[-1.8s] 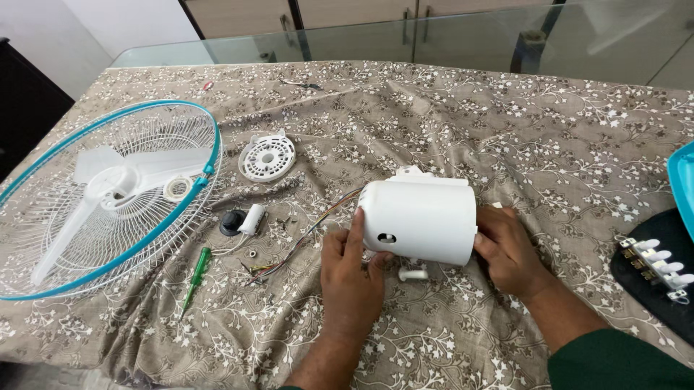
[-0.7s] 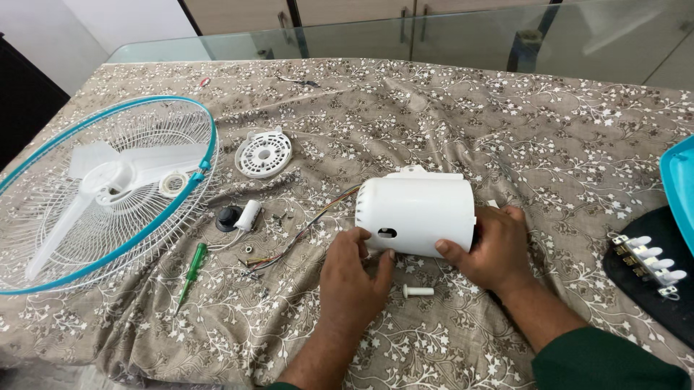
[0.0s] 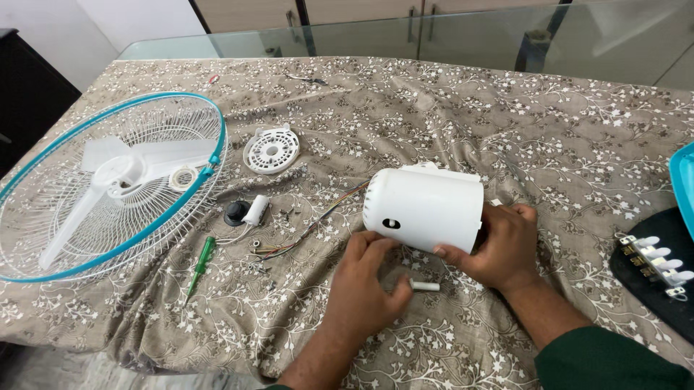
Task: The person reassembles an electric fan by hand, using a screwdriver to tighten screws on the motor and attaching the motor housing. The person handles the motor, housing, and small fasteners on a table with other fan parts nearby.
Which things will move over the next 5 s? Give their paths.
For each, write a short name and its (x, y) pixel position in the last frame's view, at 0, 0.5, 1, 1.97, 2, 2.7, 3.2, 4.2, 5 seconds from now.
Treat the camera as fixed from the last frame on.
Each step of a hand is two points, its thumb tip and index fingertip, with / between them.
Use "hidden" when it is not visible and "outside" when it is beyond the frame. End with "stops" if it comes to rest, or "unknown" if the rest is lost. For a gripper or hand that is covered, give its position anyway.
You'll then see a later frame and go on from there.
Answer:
white plastic oscillation knob pin: (424, 286) (412, 271) (390, 244) (394, 244) (393, 245) (396, 245) (398, 249) (398, 255) (400, 258)
left hand: (402, 276)/(393, 247) (406, 282)/(393, 266) (392, 254)/(377, 250) (399, 255)/(399, 233) (399, 255)/(399, 231) (402, 245)/(391, 246) (404, 251)/(400, 244) (379, 227)/(403, 251) (383, 235)/(403, 255)

